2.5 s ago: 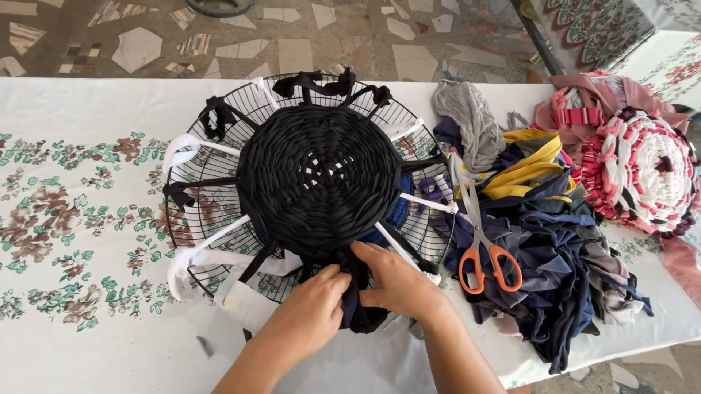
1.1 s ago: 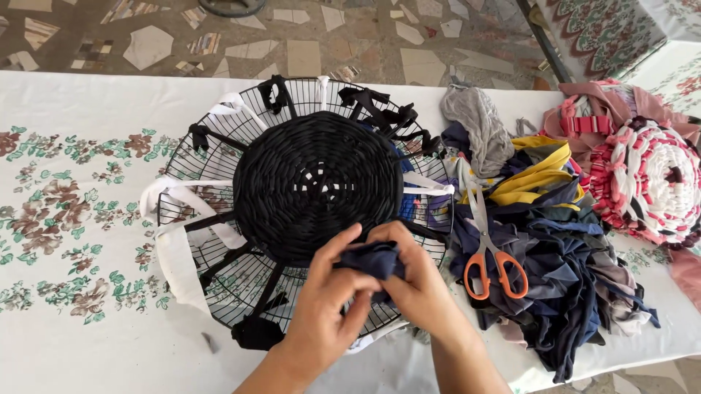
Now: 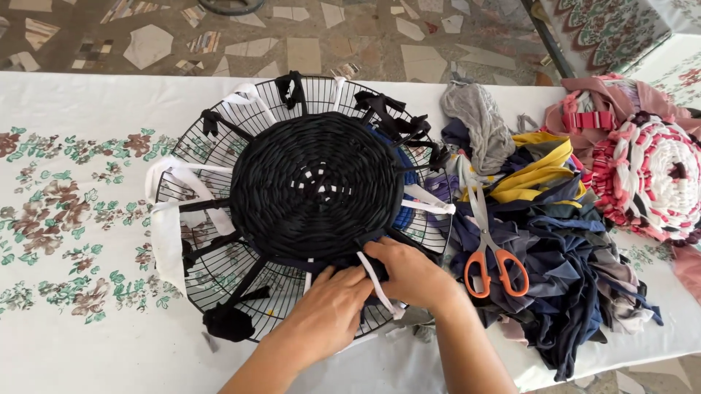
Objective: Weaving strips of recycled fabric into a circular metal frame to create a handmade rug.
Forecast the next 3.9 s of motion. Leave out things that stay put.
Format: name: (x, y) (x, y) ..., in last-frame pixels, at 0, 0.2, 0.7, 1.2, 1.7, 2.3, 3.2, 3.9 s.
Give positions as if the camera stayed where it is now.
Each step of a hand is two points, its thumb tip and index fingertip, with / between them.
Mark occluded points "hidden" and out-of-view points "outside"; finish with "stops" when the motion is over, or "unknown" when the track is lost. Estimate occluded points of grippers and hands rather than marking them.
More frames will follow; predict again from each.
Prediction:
round wire frame with black woven rug: (315, 195) (312, 191) (305, 186) (309, 190) (309, 190) (309, 190) (310, 187) (323, 179)
navy fabric strip: (370, 269) (382, 255) (426, 255) (396, 265) (367, 278) (352, 280) (356, 292) (391, 237)
left hand: (356, 308)/(373, 285) (340, 321)/(354, 288) (225, 275)/(244, 262) (376, 310)/(383, 293) (372, 319)/(353, 294) (362, 333)/(344, 297) (329, 342)/(327, 318) (255, 312)/(262, 287)
right hand: (371, 288)/(367, 259) (398, 270)/(399, 244) (456, 255)/(465, 228) (395, 274)/(391, 249) (389, 284)/(375, 253) (371, 285)/(370, 268) (358, 260)/(350, 254) (421, 245)/(416, 236)

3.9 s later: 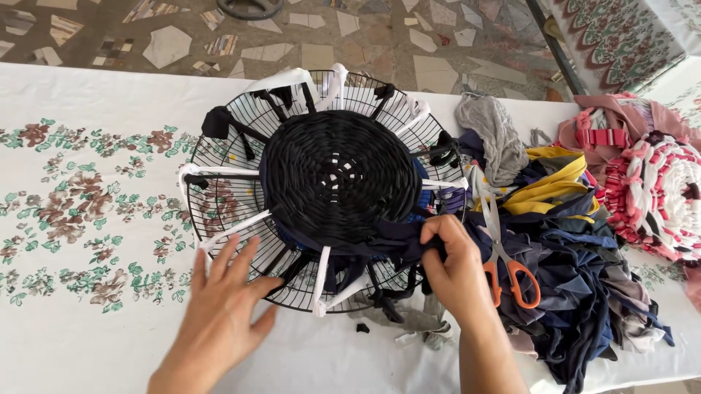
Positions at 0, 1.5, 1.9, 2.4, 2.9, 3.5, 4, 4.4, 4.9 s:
navy fabric strip: (403, 241) (378, 281) (372, 289) (444, 248) (394, 248) (414, 248) (388, 264) (431, 245) (435, 239)
left hand: (267, 310)/(275, 286) (361, 291)/(372, 276) (354, 309)/(365, 300) (335, 307)/(318, 298) (325, 298)/(303, 290) (320, 267)/(320, 247) (330, 282)/(315, 272) (326, 268)/(311, 268) (321, 275)/(312, 277)
right hand: (432, 250)/(428, 240) (393, 282)/(396, 265) (388, 292)/(378, 269) (504, 211)/(483, 200) (387, 270)/(396, 249) (428, 242)/(429, 232) (396, 268)/(409, 252) (466, 252)/(473, 242) (439, 253)/(457, 212)

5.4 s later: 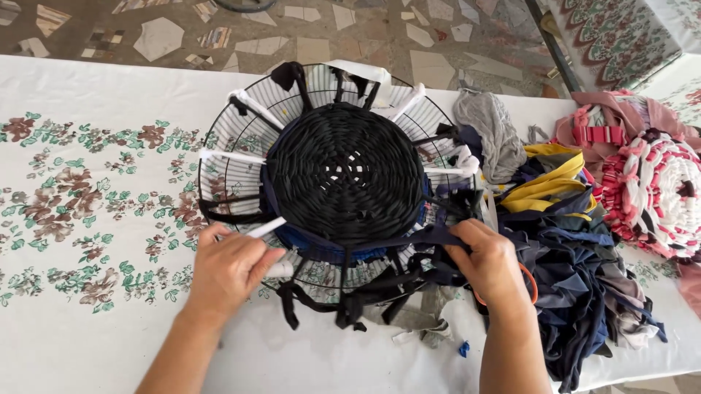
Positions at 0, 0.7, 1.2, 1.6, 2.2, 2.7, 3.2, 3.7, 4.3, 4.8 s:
round wire frame with black woven rug: (343, 178) (354, 175) (347, 178) (359, 181) (358, 185) (355, 188) stops
navy fabric strip: (438, 243) (418, 247) (407, 278) (386, 283) (441, 250) (430, 257) (420, 257) (462, 285) (384, 270) (442, 279)
left hand: (283, 251)/(258, 267) (307, 231)/(298, 225) (392, 280)/(380, 279) (359, 297)/(366, 267) (329, 272)/(316, 262) (267, 222)/(268, 216) (311, 277)/(296, 274) (292, 268)/(283, 273) (295, 270)/(287, 260) (271, 248)/(263, 245)
right hand: (449, 246)/(454, 233) (424, 245)/(441, 232) (434, 273)/(411, 250) (404, 286)/(389, 256) (491, 245)/(468, 224) (473, 256)/(463, 229) (370, 288)/(367, 279) (551, 318)/(550, 311) (390, 284)/(393, 274) (436, 295)/(447, 257)

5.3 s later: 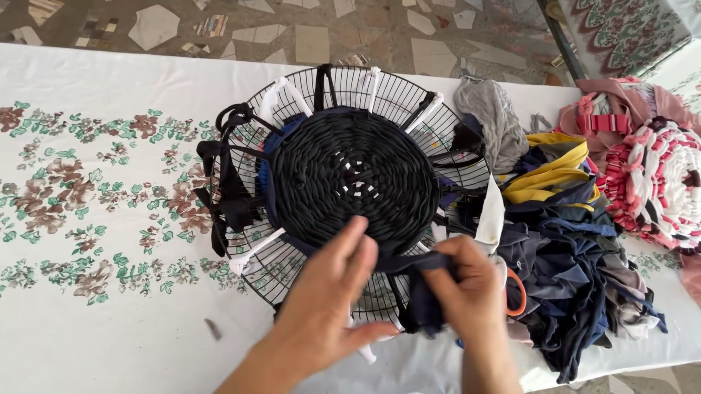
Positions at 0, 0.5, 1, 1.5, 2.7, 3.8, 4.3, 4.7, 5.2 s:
round wire frame with black woven rug: (352, 184) (352, 184) (352, 184) (352, 184) (352, 184) (339, 195) stops
navy fabric strip: (424, 285) (366, 291) (346, 282) (361, 285) (368, 285) (387, 297) (375, 301) (375, 302) (405, 289)
left hand: (392, 319)/(363, 232) (349, 273)/(355, 248) (329, 292)/(332, 273) (338, 306)/(338, 292) (353, 316)/(354, 299) (239, 274)/(250, 253) (347, 339)/(359, 318) (354, 329)/(353, 319) (317, 324)/(330, 300)
right hand: (428, 264)/(433, 257) (384, 305)/(376, 297) (358, 320)/(359, 293) (376, 299)/(380, 272) (405, 275)/(404, 263) (406, 303)/(396, 273) (377, 317)/(381, 288) (390, 324)/(373, 282) (432, 279)/(428, 260)

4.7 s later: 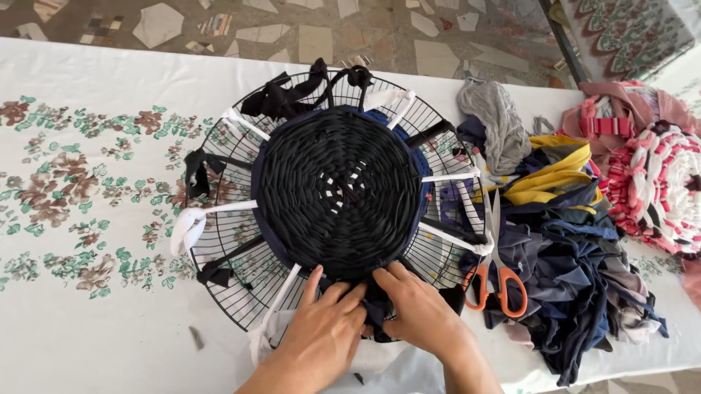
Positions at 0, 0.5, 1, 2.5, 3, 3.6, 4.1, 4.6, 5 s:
navy fabric strip: (375, 301) (406, 288) (397, 287) (465, 262) (368, 281) (379, 282) (379, 279) (314, 288) (250, 269)
left hand: (353, 328)/(352, 317) (316, 322)/(329, 298) (224, 262)/(257, 254) (247, 275)/(264, 258) (304, 291)/(310, 283) (301, 297)/(302, 285) (333, 320)/(330, 323) (317, 313)/(320, 302) (247, 277)/(249, 265)
right hand: (390, 323)/(374, 281) (433, 279)/(429, 260) (449, 265)/(442, 264) (500, 240)/(496, 231) (387, 294)/(382, 276) (416, 272)/(422, 261) (375, 309)/(380, 264) (332, 303)/(333, 261) (337, 296)/(342, 293)

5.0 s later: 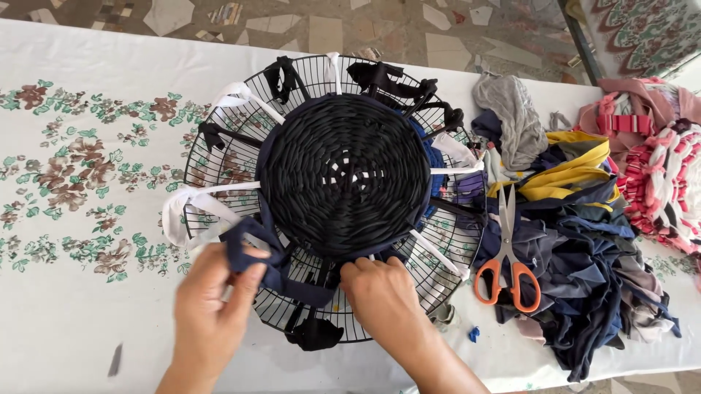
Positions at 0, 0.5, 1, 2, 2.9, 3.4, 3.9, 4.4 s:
navy fabric strip: (263, 257) (297, 254) (272, 265) (326, 267) (382, 265) (403, 270) (391, 290) (367, 322)
left hand: (261, 264)/(263, 253) (302, 271)/(305, 250) (268, 273)/(268, 259) (313, 294)/(318, 280) (340, 305)/(340, 296) (360, 340)/(363, 315) (332, 292)/(335, 283) (313, 271)/(322, 255)
right hand: (347, 287)/(352, 284) (356, 270)/(358, 264) (331, 301)/(327, 279) (336, 289)/(339, 269) (400, 284)/(400, 258) (407, 288)/(412, 257) (408, 307)/(405, 288) (382, 331)/(375, 309)

